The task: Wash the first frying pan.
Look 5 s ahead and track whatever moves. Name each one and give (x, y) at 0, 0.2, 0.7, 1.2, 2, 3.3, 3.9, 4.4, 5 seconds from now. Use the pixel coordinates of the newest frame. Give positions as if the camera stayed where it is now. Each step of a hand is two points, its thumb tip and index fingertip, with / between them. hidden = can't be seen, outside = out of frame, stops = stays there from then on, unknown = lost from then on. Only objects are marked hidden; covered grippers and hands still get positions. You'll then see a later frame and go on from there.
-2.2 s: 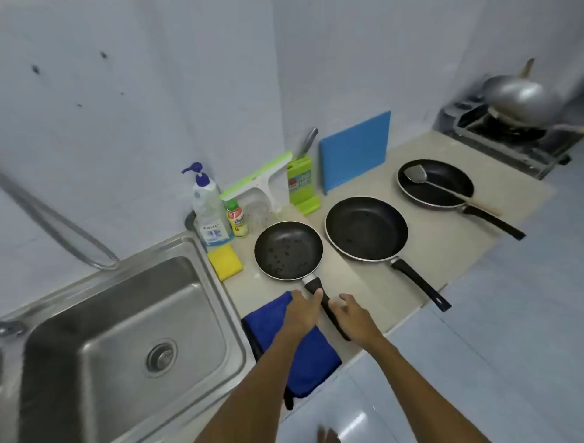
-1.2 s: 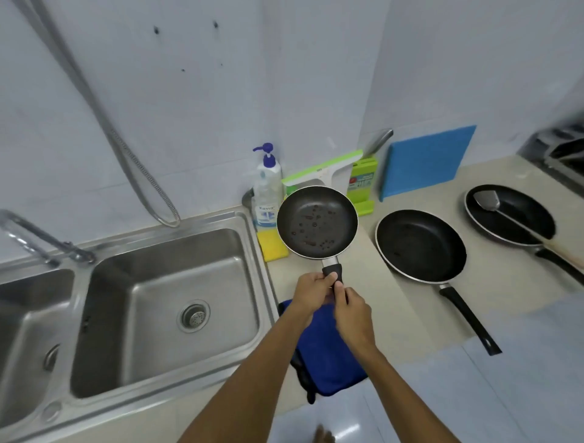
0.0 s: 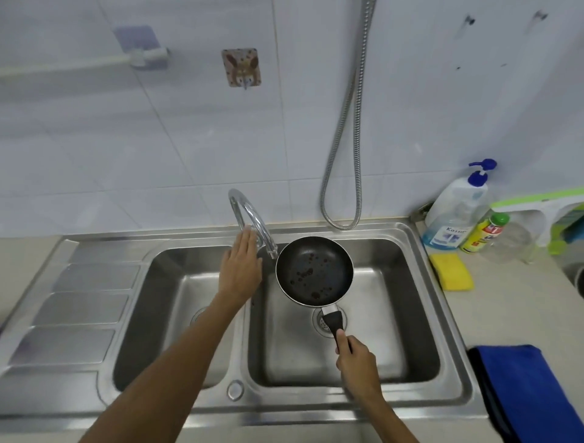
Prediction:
small black frying pan: (314, 271) (313, 277) (305, 277) (300, 282) (319, 280) (325, 280) (333, 286) (327, 268) (313, 273)
yellow sponge: (452, 272) (452, 272) (452, 272) (452, 272) (452, 272) (439, 260) (313, 287) (305, 258) (327, 268)
left hand: (257, 259)/(250, 235) (259, 249)/(255, 221) (254, 255)/(254, 234) (254, 266)/(251, 241) (301, 319)/(302, 338) (321, 328)/(311, 337) (323, 342)/(313, 356) (321, 325)/(310, 342) (310, 327)/(299, 344)
right hand: (341, 331)/(337, 356) (341, 337)/(339, 364) (333, 337)/(330, 364) (328, 339)/(324, 367) (339, 339)/(331, 362) (431, 266)/(449, 261) (312, 302)/(314, 283) (315, 268)/(313, 264) (339, 277)/(334, 270)

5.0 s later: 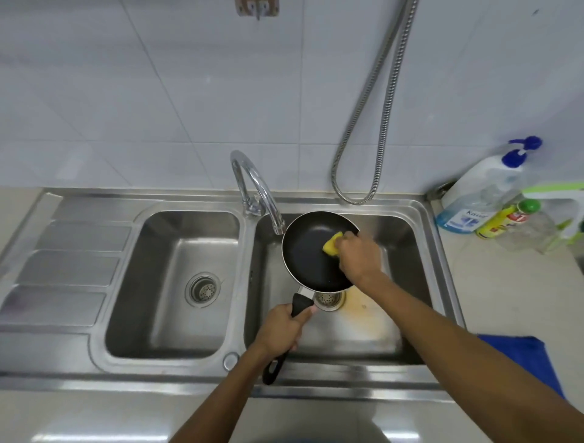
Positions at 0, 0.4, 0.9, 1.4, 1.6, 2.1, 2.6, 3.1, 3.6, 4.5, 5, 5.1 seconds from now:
small black frying pan: (321, 252) (320, 256) (323, 254) (333, 254) (339, 260) (329, 261) (329, 256) (338, 259) (340, 262) (327, 258) (339, 259) (339, 258)
yellow sponge: (334, 245) (332, 245) (334, 260) (326, 279) (308, 250) (309, 276) (332, 270) (334, 246) (316, 259) (401, 237) (468, 248) (461, 245)
left hand: (313, 307)/(300, 324) (316, 312)/(302, 329) (312, 311)/(300, 327) (315, 310)/(301, 323) (323, 319)/(309, 335) (318, 318)/(309, 333) (318, 315)/(305, 329) (326, 319)/(312, 335) (329, 320)/(316, 340) (326, 316)/(314, 333) (339, 320)/(326, 337) (341, 319)/(329, 337)
right hand: (347, 256)/(341, 248) (345, 257)/(340, 235) (347, 266)/(338, 251) (342, 280)/(332, 274) (320, 255)/(310, 244) (318, 286)/(311, 274) (347, 276)/(330, 268) (346, 263)/(334, 242) (334, 263)/(326, 255) (395, 244)/(400, 224) (466, 261)/(469, 247) (457, 258)/(463, 246)

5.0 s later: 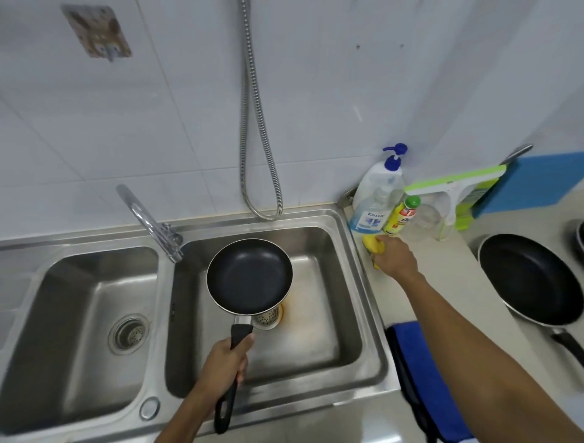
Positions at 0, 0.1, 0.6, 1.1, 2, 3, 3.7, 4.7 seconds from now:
small black frying pan: (249, 277) (249, 275) (249, 284) (261, 291) (252, 279) (239, 252) (252, 266) (208, 280)
blue cloth with black edging: (423, 379) (423, 379) (423, 379) (441, 390) (245, 234) (205, 251) (234, 239) (210, 297)
left hand: (255, 338)/(240, 358) (256, 336)/(243, 358) (264, 343)/(257, 370) (266, 352)/(256, 376) (246, 348)/(237, 367) (244, 326)/(238, 343) (254, 331)/(246, 354) (221, 339)/(206, 364)
right hand: (371, 259)/(375, 245) (364, 257)/(371, 244) (390, 306)/(401, 282) (395, 372)/(427, 342) (269, 238)/(272, 227) (202, 253)/(204, 256) (255, 248)/(241, 222) (268, 259)/(253, 256)

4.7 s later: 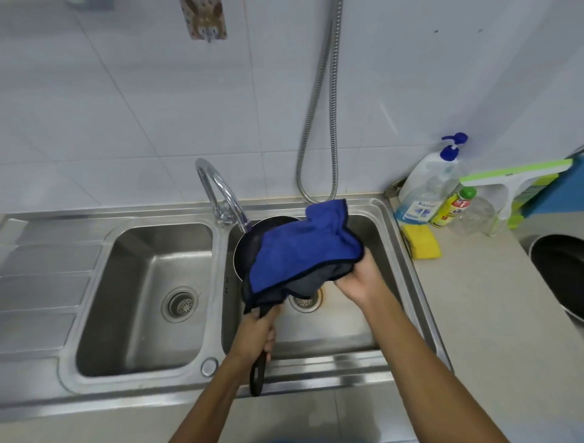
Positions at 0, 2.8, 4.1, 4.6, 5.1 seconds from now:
small black frying pan: (271, 252) (310, 243) (302, 244) (320, 246) (298, 248)
blue cloth with black edging: (301, 255) (326, 240) (342, 288) (426, 309) (458, 364)
left hand: (281, 307)/(270, 328) (294, 305)/(280, 312) (301, 296)/(293, 321) (320, 303)/(317, 327) (309, 308)/(313, 332)
right hand: (336, 233)/(320, 230) (291, 243)/(294, 224) (348, 283)/(344, 279) (440, 303)/(434, 298) (426, 367)/(434, 342)

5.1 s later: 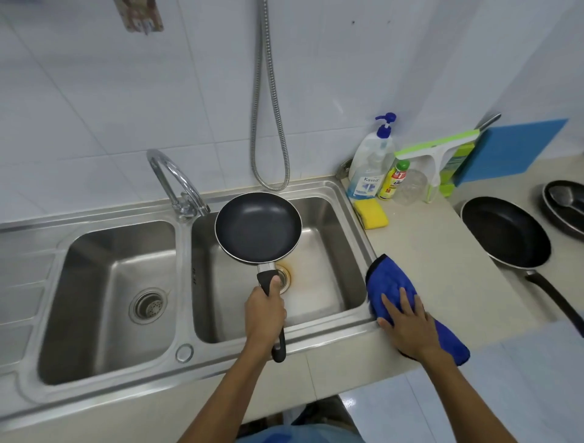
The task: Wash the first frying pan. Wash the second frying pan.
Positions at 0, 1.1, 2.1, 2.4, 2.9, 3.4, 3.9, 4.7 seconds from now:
small black frying pan: (258, 228) (346, 211) (432, 235) stops
left hand: (272, 277)/(279, 299) (384, 257)/(387, 280) (473, 280)/(475, 297) (471, 281)/(475, 297) (471, 278)/(450, 282) (577, 289)/(544, 272) (562, 286)/(537, 294) (571, 288)/(581, 296)
right hand: (382, 317)/(388, 296) (402, 272)/(385, 301) (491, 290)/(478, 315) (487, 293)/(473, 315) (494, 297)/(489, 315) (583, 300)/outside (571, 306)/(569, 313) (579, 311)/(570, 322)

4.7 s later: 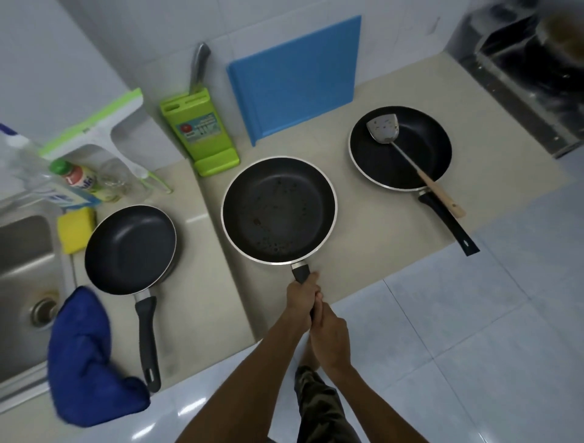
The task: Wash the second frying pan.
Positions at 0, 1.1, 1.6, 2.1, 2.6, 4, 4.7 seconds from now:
large black frying pan: (279, 211) outside outside outside outside outside outside
left hand: (319, 276)/(317, 289) (18, 426)/outside outside outside outside outside outside
right hand: (313, 307)/(312, 318) outside outside outside outside outside outside

